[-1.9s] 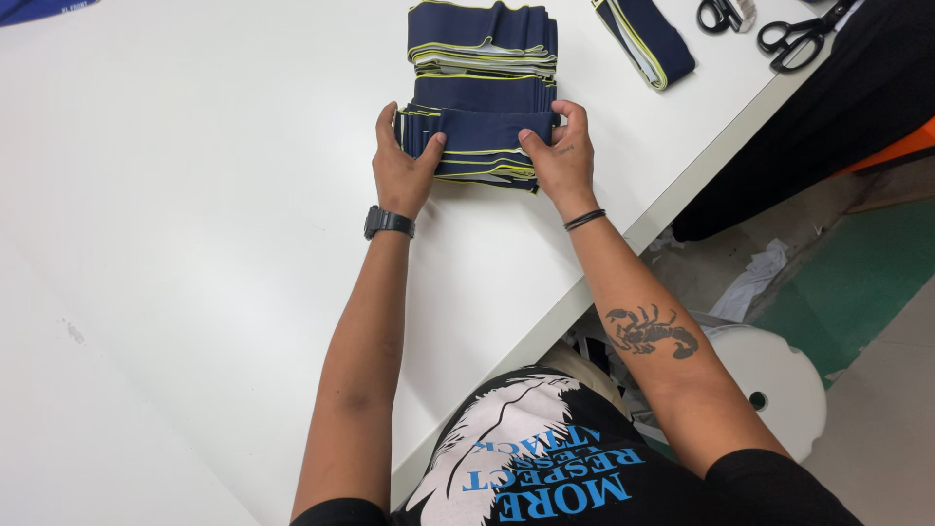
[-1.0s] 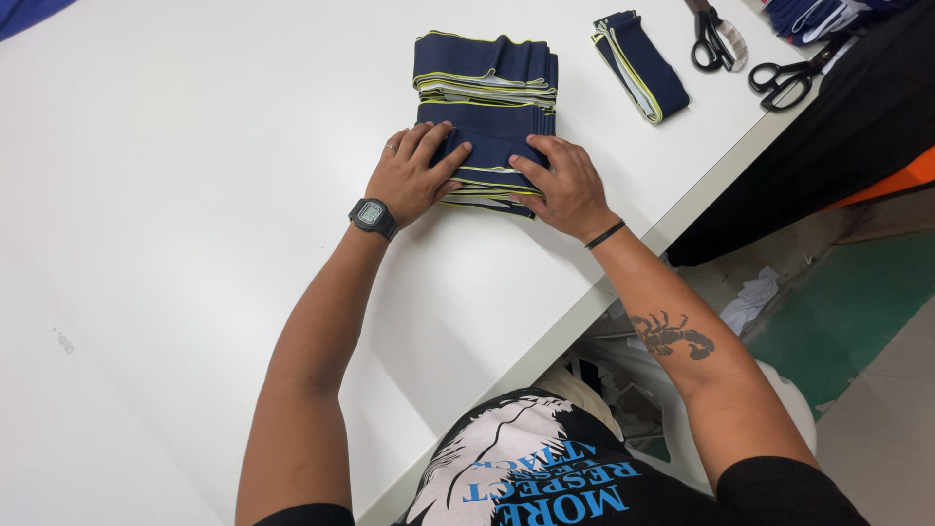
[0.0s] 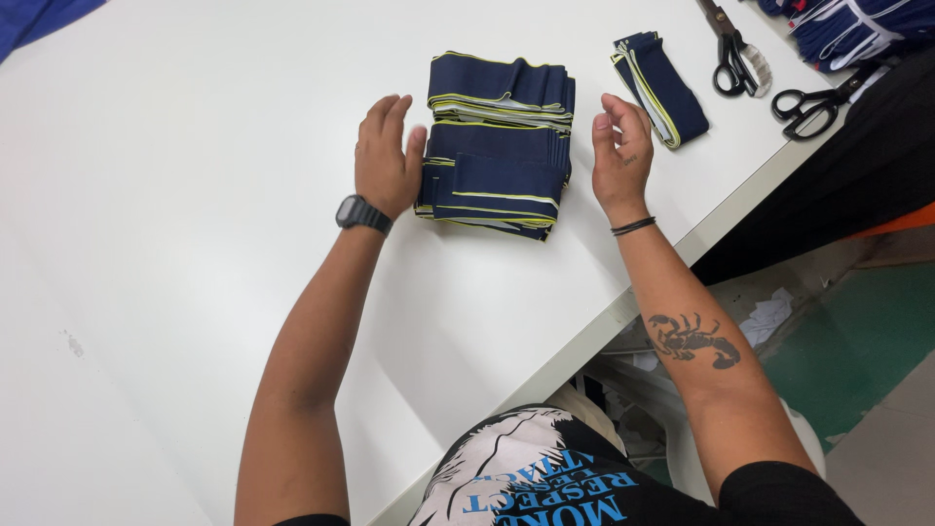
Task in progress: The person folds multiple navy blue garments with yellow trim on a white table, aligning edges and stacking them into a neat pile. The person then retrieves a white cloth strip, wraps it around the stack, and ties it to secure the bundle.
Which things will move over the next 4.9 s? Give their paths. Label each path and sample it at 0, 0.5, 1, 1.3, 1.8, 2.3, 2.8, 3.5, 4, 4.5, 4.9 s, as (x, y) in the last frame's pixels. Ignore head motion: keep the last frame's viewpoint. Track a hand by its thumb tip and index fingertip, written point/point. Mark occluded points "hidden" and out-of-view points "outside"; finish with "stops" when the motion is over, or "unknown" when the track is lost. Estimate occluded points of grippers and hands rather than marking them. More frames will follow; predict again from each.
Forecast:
thin bundle of folded navy strips: (660, 91) (660, 91) (691, 88) (676, 134) (662, 163) (559, 198) (368, 205) (355, 181) (345, 186) (338, 175) (371, 184)
left hand: (423, 127)/(410, 99) (404, 190)/(399, 169) (664, 152)/(656, 125) (623, 132)/(576, 105) (627, 147)/(593, 132) (534, 172)/(492, 144) (355, 187)/(313, 162) (350, 173)/(310, 149) (338, 184)/(302, 157) (409, 224)/(397, 213) (405, 218)/(400, 208)
right hand: (599, 113)/(602, 98) (664, 124)/(694, 99) (660, 160)/(677, 116) (670, 188)/(688, 136) (667, 186)/(692, 164) (626, 183)/(634, 146) (432, 184)/(448, 156) (430, 177)/(450, 150) (416, 165)/(431, 134) (394, 139)/(409, 102) (443, 159)/(462, 131)

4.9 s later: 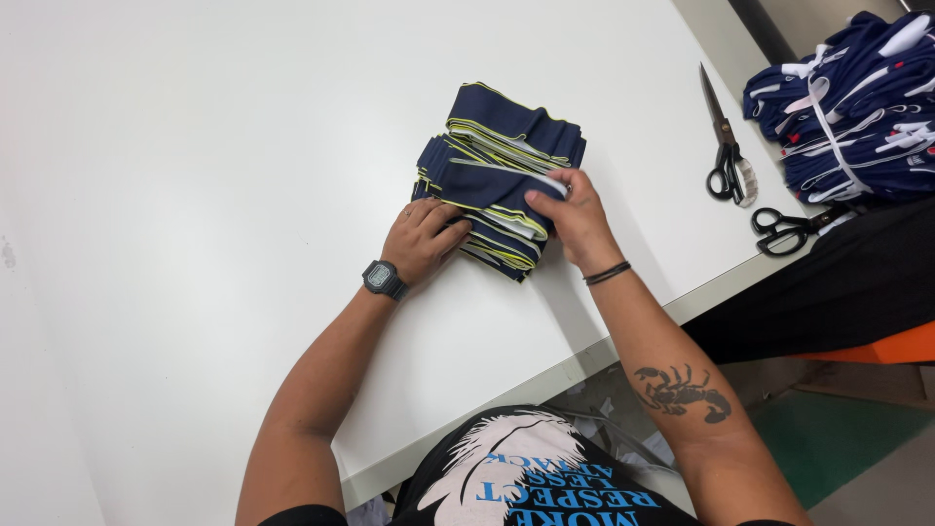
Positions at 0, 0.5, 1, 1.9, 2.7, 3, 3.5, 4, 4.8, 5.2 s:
large stack of navy fabric with yellow trim: (500, 209) (500, 209) (500, 209) (500, 209) (500, 209) (500, 209) (500, 209) (500, 209) (429, 194) (399, 199)
thin bundle of folded navy strips: (486, 184) (504, 198) (508, 189) (501, 174) (501, 174) (501, 174) (501, 174) (501, 174) (392, 224) (357, 219)
thick bundle of folded navy strips: (516, 124) (516, 124) (516, 124) (508, 137) (548, 90) (542, 74) (501, 118) (490, 124) (446, 157) (422, 170)
left hand: (466, 235)/(467, 223) (479, 228)/(481, 163) (484, 215)/(475, 153) (486, 113)/(449, 126) (543, 83)/(519, 54) (524, 47)/(502, 34) (470, 109)/(456, 113) (424, 142)/(356, 127) (376, 196)/(372, 195) (336, 196)/(345, 201)
right hand: (528, 188)/(546, 169) (528, 198)/(548, 179) (529, 197)/(556, 174) (572, 145)/(581, 144) (556, 104)/(528, 65) (578, 104)/(555, 82) (543, 131)/(549, 123) (530, 132)/(548, 98) (434, 153)/(456, 169) (423, 170)/(439, 191)

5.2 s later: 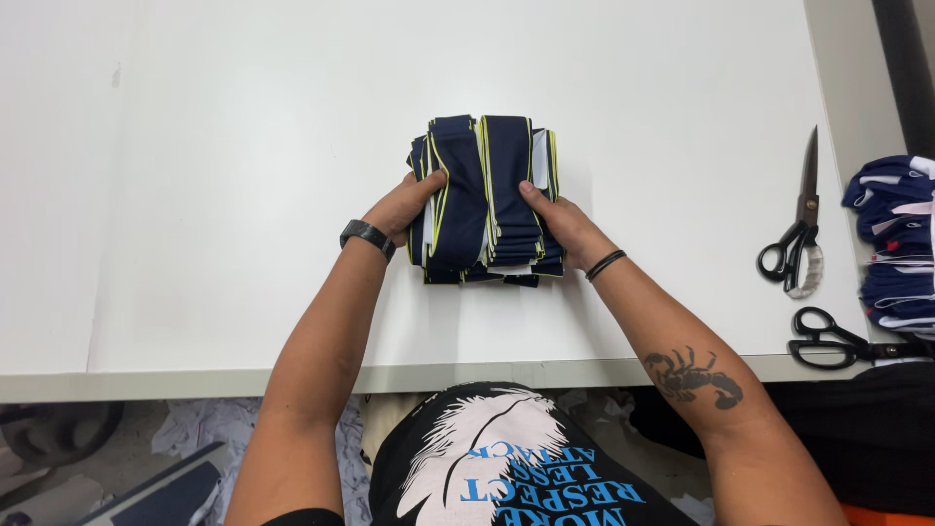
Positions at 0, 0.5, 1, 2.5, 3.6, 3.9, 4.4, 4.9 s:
large stack of navy fabric with yellow trim: (484, 202) (502, 210) (512, 217) (431, 240) stops
thin bundle of folded navy strips: (457, 194) (472, 201) (488, 205) hidden hidden hidden hidden hidden
thick bundle of folded navy strips: (510, 190) (530, 200) (529, 206) hidden hidden hidden hidden hidden
white cloth scrap: hidden hidden hidden hidden outside outside outside (30, 406)
left hand: (440, 166)/(436, 177) (481, 186)/(439, 177) (493, 198)/(461, 169) (250, 389)/(258, 366) outside outside outside outside
right hand: (529, 187)/(523, 214) (535, 189)/(539, 182) (538, 196)/(552, 180) (436, 295)/(423, 246) (282, 298)/(292, 288) outside (117, 369)/(99, 329) (210, 386)/(190, 375)

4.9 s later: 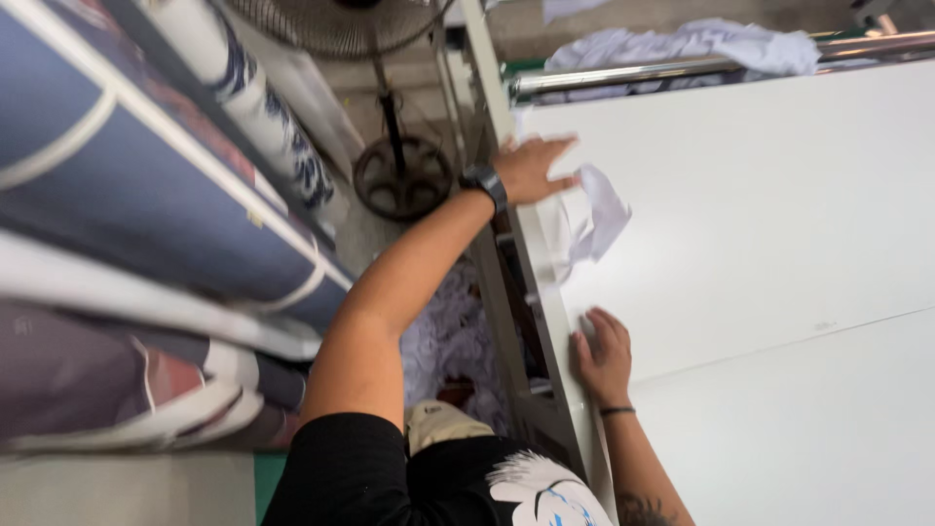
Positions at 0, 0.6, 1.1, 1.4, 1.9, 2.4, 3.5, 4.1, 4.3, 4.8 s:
long white cloth strip: hidden hidden hidden hidden (358, 290) (433, 385) outside outside outside outside
left hand: (576, 184)/(573, 140) (342, 512)/(341, 516) (355, 400)/(357, 399) (378, 342)/(379, 344) (366, 310)/(367, 311) (431, 386)/(424, 378) outside outside outside outside
right hand: (578, 336)/(589, 317) (542, 285)/(559, 263) (490, 297)/(511, 261) (494, 322)/(522, 289) (504, 336)/(530, 308) (487, 388)/(503, 352) outside outside outside outside

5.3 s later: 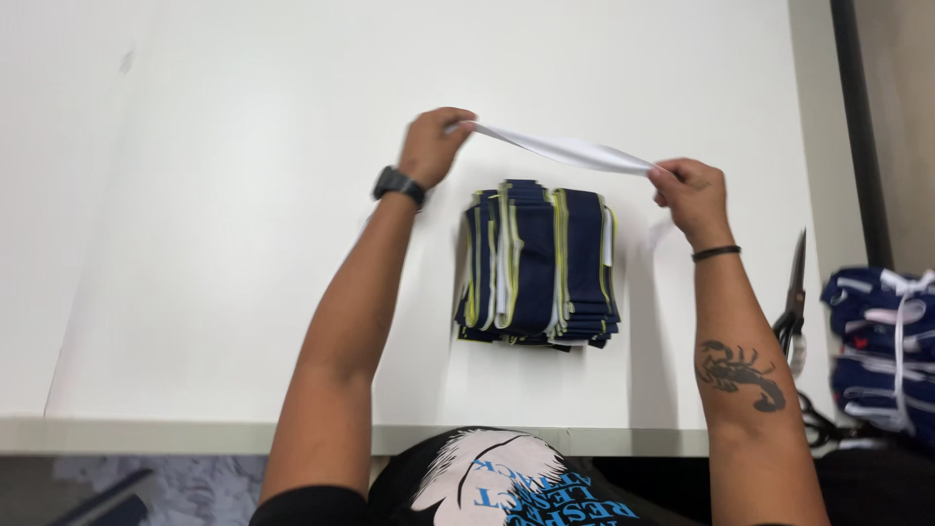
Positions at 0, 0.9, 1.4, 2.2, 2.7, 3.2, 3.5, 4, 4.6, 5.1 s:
large stack of navy fabric with yellow trim: (538, 266) (538, 266) (538, 266) (537, 221) (535, 228) (540, 225) (541, 221) (547, 222) (554, 205) (544, 208)
thin bundle of folded navy strips: (529, 257) (529, 257) (529, 257) (533, 205) (529, 215) (533, 213) (535, 209) (544, 209) (557, 191) (545, 194)
thick bundle of folded navy strips: (583, 263) (583, 263) (583, 263) (520, 245) (529, 244) (525, 241) (523, 236) (520, 246) (529, 230) (526, 227)
long white cloth strip: (548, 148) (452, 322) (447, 335) stops
left hand: (479, 116)/(480, 110) (264, 341)/(264, 291) (403, 223)/(392, 231) (418, 206)/(433, 250) (431, 204)/(458, 226) (422, 196)/(449, 219) (453, 212)/(444, 238) (471, 233)/(450, 234) (470, 223)/(463, 224) (473, 223)/(460, 227)
right hand: (652, 167)/(652, 170) (597, 342)/(610, 336) (602, 241)/(575, 251) (570, 224)/(535, 248) (575, 214)/(537, 229) (579, 212)/(529, 224) (559, 224)/(535, 242) (541, 246)/(537, 244) (540, 234)/(524, 235) (542, 231)/(517, 237)

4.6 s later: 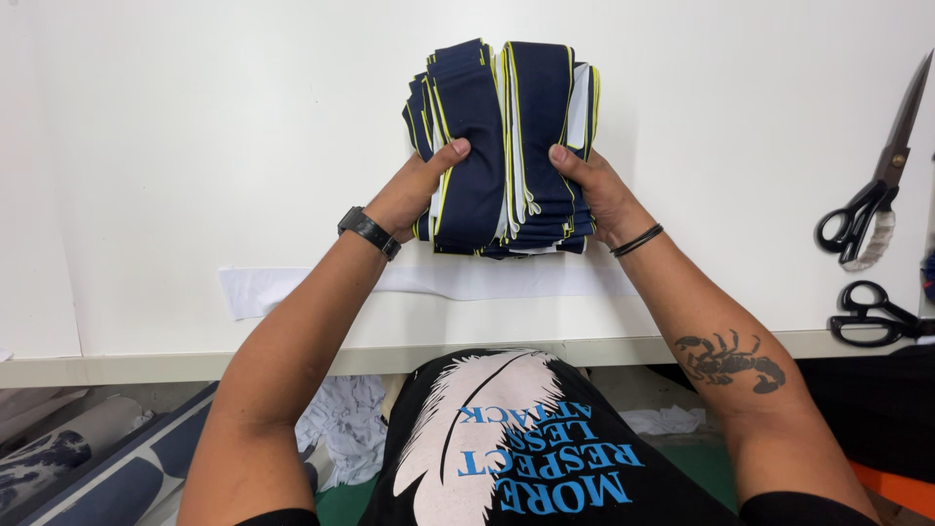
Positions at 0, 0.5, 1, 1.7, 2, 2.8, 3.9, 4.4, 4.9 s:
large stack of navy fabric with yellow trim: (503, 150) (502, 149) (505, 139) (512, 121) (514, 124) (503, 129) (518, 229) (518, 240) (526, 235)
thin bundle of folded navy strips: (470, 146) (474, 144) (480, 131) (490, 103) (495, 106) (468, 117) (497, 226) (494, 238) (504, 233)
thick bundle of folded navy strips: (544, 140) (541, 136) (548, 115) (565, 80) (569, 87) (558, 91) (564, 210) (557, 227) (570, 221)
left hand: (464, 144)/(464, 142) (468, 143)/(463, 145) (472, 126)/(458, 122) (471, 101)/(478, 115) (478, 100)/(476, 114) (450, 108)/(486, 116) (487, 235)/(475, 208) (493, 245)/(478, 250) (497, 245)/(475, 226)
right hand: (553, 148)/(540, 146) (557, 141)/(532, 149) (556, 123)/(527, 134) (576, 99)/(546, 99) (575, 95)/(546, 101) (571, 105)/(534, 107) (576, 223)/(546, 225) (573, 236)/(564, 212) (582, 238)/(582, 198)

